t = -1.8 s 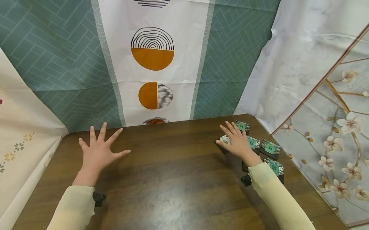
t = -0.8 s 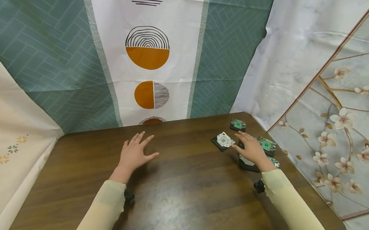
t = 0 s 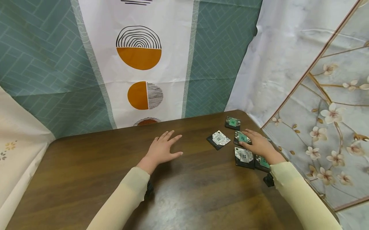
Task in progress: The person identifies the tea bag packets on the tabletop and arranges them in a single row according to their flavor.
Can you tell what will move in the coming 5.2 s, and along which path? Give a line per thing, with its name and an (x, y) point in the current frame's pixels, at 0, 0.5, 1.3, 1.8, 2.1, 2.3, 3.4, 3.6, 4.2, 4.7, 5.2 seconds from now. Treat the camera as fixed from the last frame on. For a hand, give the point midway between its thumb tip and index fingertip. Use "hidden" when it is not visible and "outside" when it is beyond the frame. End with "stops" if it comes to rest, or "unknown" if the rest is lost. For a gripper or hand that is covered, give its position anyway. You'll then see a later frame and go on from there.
white and black tea packet: (219, 140) (219, 140) (219, 140) (219, 140) (220, 139) (217, 139) (188, 139) (182, 140) (163, 142) (155, 142) (146, 144)
left hand: (180, 144) (196, 148) (212, 148) (217, 151) (217, 152) (216, 153) (186, 154) (181, 154) (162, 155) (154, 156) (146, 159)
right hand: (239, 138) (239, 141) (239, 145) stops

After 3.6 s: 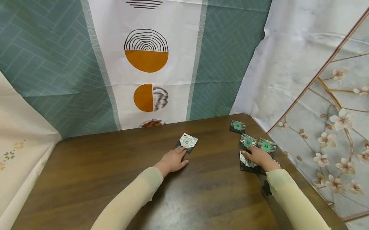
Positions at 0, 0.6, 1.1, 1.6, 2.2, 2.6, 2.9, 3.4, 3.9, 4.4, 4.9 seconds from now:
white and black tea packet: (187, 142) (168, 144) (160, 145) (151, 146) (133, 149) (116, 152) (103, 155) (90, 158) stops
left hand: (185, 157) (166, 157) (158, 159) (150, 161) (134, 164) (119, 167) (106, 170) (94, 172) (92, 172) (89, 173) (87, 173)
right hand: (244, 150) (244, 150) (244, 150) (244, 150) (244, 150) (244, 150) (243, 151) (243, 150) (244, 150) (247, 158) (248, 171)

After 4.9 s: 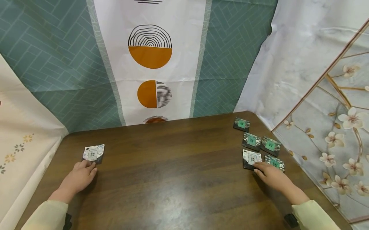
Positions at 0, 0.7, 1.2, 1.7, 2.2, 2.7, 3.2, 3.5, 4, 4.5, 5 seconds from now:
white and black tea packet: (252, 160) (250, 159) (248, 157) (238, 156) (217, 155) (195, 153) (178, 153) (169, 153) (156, 151) (143, 151) (132, 151)
right hand: (251, 169) (248, 172) (244, 170) (235, 170) (215, 169) (194, 167) (175, 167) (165, 166) (151, 165) (138, 164) (126, 165)

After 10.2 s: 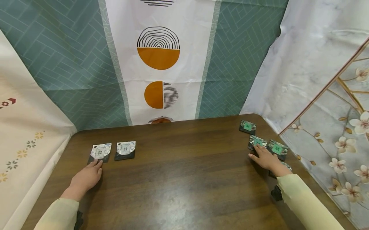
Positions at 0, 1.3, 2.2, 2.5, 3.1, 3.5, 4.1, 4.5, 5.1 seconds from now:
green and black tea packet: (258, 144) (254, 144) (230, 146) (219, 146) (196, 147) (186, 148) (171, 148) (165, 148) (156, 148)
right hand: (250, 150) (248, 153) (225, 156) (214, 157) (193, 157) (183, 159) (168, 159) (162, 159) (153, 159)

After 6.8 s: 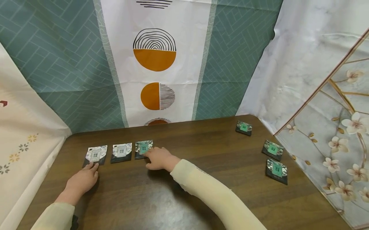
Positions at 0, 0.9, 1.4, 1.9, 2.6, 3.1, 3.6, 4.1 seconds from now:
green and black tea packet: (277, 171) (277, 171) (277, 171) (277, 169) (270, 166) (251, 159) (229, 153) (213, 150)
right hand: (143, 160) (236, 168) (266, 177) (270, 178) (264, 174) (246, 170) (225, 164) (209, 160)

